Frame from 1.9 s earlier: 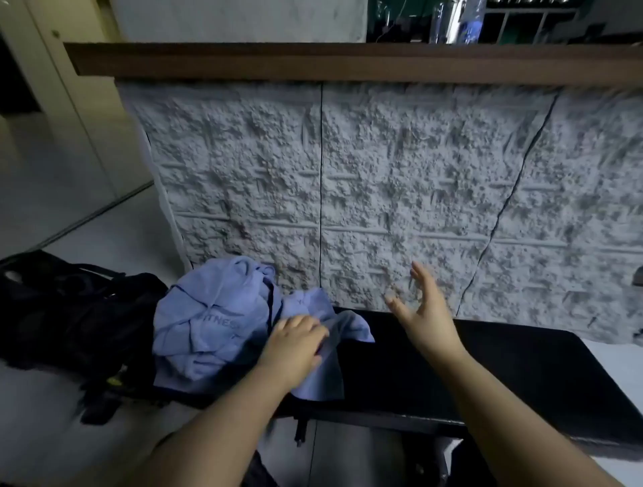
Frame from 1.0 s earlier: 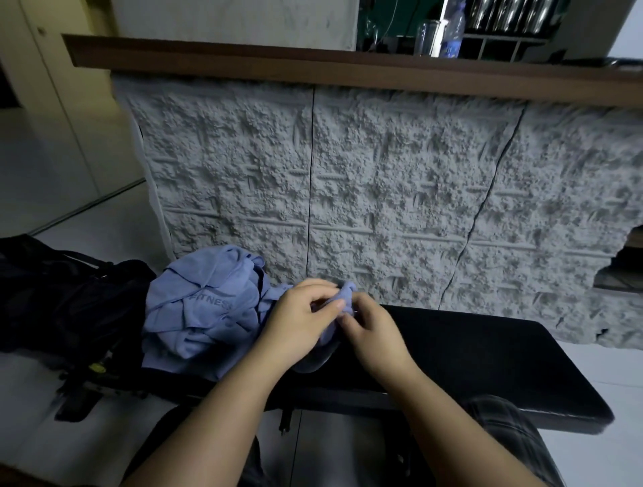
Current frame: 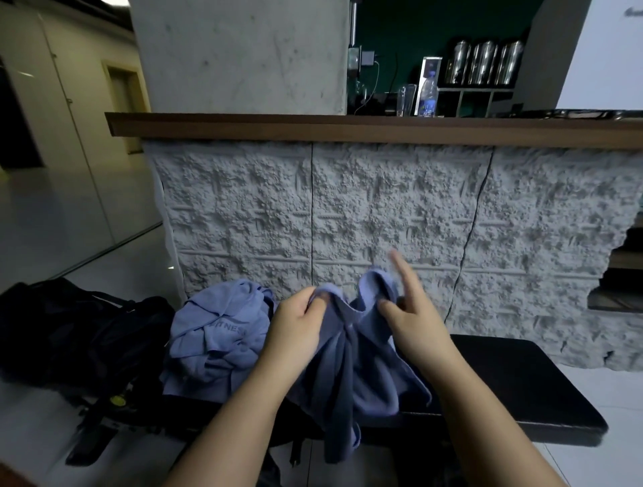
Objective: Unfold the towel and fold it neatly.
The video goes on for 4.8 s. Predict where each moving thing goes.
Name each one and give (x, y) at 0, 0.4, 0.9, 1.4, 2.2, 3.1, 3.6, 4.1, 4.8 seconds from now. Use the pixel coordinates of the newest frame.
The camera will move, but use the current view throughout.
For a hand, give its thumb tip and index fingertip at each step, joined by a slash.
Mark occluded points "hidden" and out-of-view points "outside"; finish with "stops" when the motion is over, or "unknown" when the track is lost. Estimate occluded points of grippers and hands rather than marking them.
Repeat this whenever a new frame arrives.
small blue towel: (354, 362) (351, 368) (381, 324) (376, 344) (386, 312) (359, 390) (348, 373) (361, 393) (345, 396)
left hand: (322, 291)/(336, 308) (367, 303)/(377, 279) (402, 355)/(394, 330) (343, 330)/(347, 338) (382, 317)/(371, 306) (373, 314)/(377, 300) (316, 295)/(319, 299) (361, 313)/(366, 301) (351, 312)/(355, 318)
right hand: (380, 298)/(379, 252) (369, 292)/(370, 286) (411, 253)/(400, 252) (437, 268)/(437, 274) (395, 271)/(391, 266) (377, 300)/(397, 304) (402, 284)/(416, 275) (376, 296)/(387, 307) (371, 310)/(359, 321)

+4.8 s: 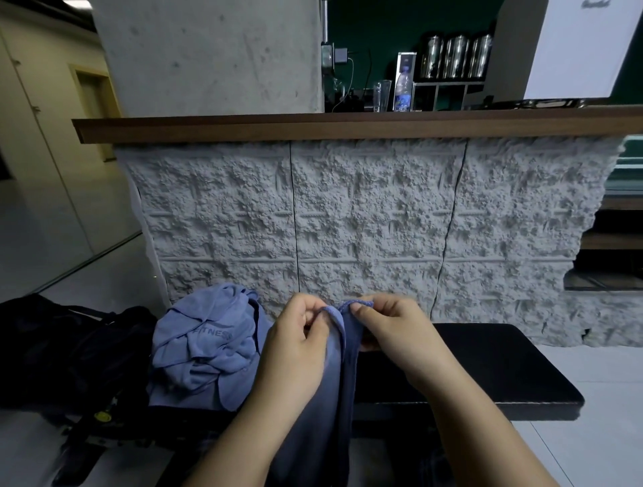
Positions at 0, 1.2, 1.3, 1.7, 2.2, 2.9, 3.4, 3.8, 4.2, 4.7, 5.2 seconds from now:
small blue towel: (327, 392) (331, 370) (329, 366) (341, 357) (349, 353) (344, 331) (335, 344) (336, 382) (358, 399) (327, 399) (336, 403)
left hand: (329, 308)/(333, 313) (320, 314)/(304, 310) (299, 323)/(284, 318) (253, 316)/(228, 338) (225, 315)/(241, 307) (211, 303)/(211, 299) (213, 280)/(209, 293) (247, 283)/(257, 278) (342, 309)/(360, 313) (350, 307)/(332, 295) (350, 313)/(329, 321)
right hand: (349, 305)/(337, 317) (381, 266)/(368, 281) (401, 263)/(386, 274) (441, 262)/(429, 263) (458, 272)/(447, 274) (456, 254)/(443, 255) (445, 267)/(436, 272) (418, 279)/(403, 295) (344, 292)/(349, 311) (335, 307)/(326, 325) (329, 332)/(325, 336)

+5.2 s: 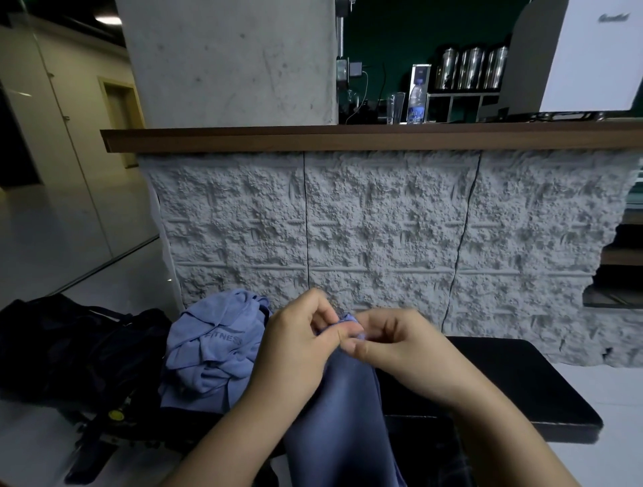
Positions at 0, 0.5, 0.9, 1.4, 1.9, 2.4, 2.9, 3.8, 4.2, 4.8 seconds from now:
small blue towel: (344, 412) (379, 389) (363, 372) (348, 417) (351, 372) (350, 358) (347, 368) stops
left hand: (359, 322)/(338, 330) (321, 350)/(306, 349) (324, 329)/(323, 328) (309, 361)/(308, 359) (310, 329)/(310, 324) (328, 345)/(315, 310) (323, 435)/(330, 405) (308, 415)/(314, 404) (310, 424)/(317, 413) (310, 424)/(316, 414)
right hand: (338, 340)/(334, 344) (398, 304)/(390, 307) (414, 307)/(419, 321) (390, 351)/(390, 354) (386, 329)/(383, 326) (364, 328)/(374, 301) (394, 395)/(382, 389) (383, 398)/(391, 398) (384, 390)/(386, 394) (383, 388)/(386, 391)

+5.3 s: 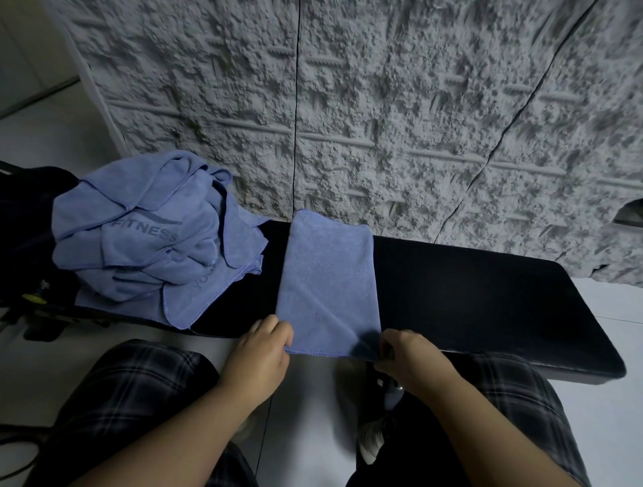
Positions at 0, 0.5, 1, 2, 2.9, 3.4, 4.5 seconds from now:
left hand: (275, 360)/(282, 348) (292, 341)/(303, 332) (302, 335)/(304, 327) (287, 334)/(297, 325) (286, 314)/(290, 316) (283, 326)/(304, 315) (293, 310)/(301, 311)
right hand: (377, 358)/(384, 354) (358, 333)/(354, 337) (339, 360)/(339, 346) (356, 348)/(351, 338) (350, 318)/(348, 320) (359, 337)/(347, 328) (358, 311)/(358, 316)

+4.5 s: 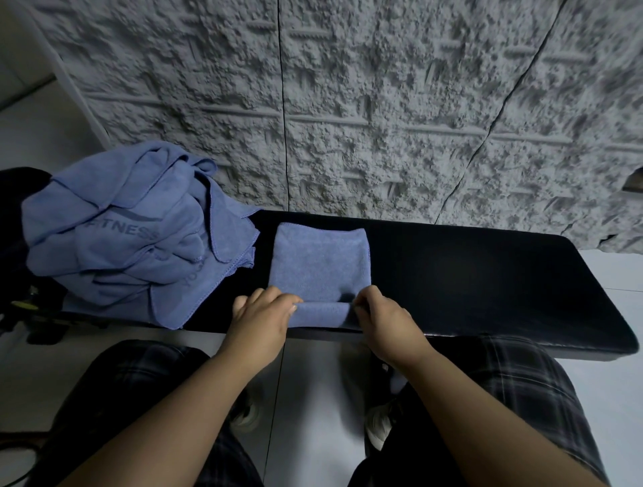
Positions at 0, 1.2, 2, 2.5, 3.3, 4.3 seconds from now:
small blue towel: (320, 279) (320, 275) (321, 285) (321, 282) (324, 300) (330, 299)
left hand: (288, 303)/(297, 304) (293, 306)/(298, 293) (280, 313)/(295, 307) (291, 315)/(300, 289) (287, 324)/(315, 301) (314, 303)/(323, 274)
right hand: (356, 301)/(356, 305) (358, 307)/(347, 292) (364, 307)/(347, 306) (357, 315)/(349, 288) (358, 299)/(351, 290) (349, 307)/(349, 283)

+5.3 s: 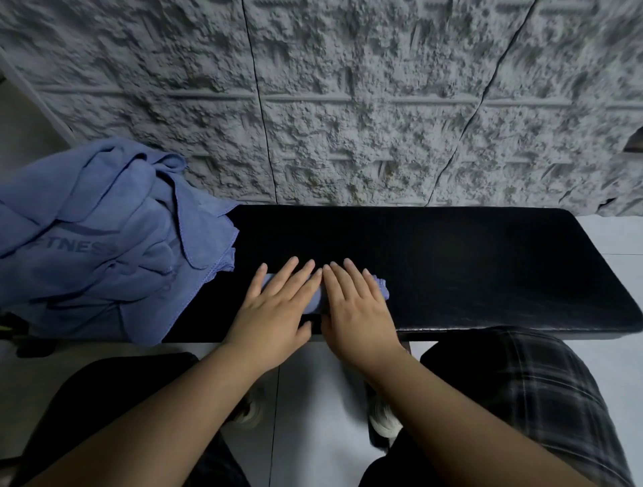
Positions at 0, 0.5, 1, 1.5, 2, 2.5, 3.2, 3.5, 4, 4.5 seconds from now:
small blue towel: (321, 294) (321, 287) (311, 295) (362, 282) (399, 255) (411, 245) (559, 254) (556, 252) (552, 252) (556, 256)
left hand: (308, 323)/(316, 271) (308, 315)/(313, 262) (291, 306)/(292, 275) (337, 314)/(328, 285) (370, 343)/(382, 304) (370, 333)/(373, 281) (372, 336)/(376, 287) stops
right hand: (327, 310)/(330, 283) (316, 297)/(322, 256) (328, 284)/(328, 257) (349, 297)/(361, 291) (388, 265)/(394, 242) (401, 263)/(420, 227) (546, 259)/(571, 236) (555, 266)/(563, 227) (530, 260)/(543, 229) (537, 257)/(566, 227)

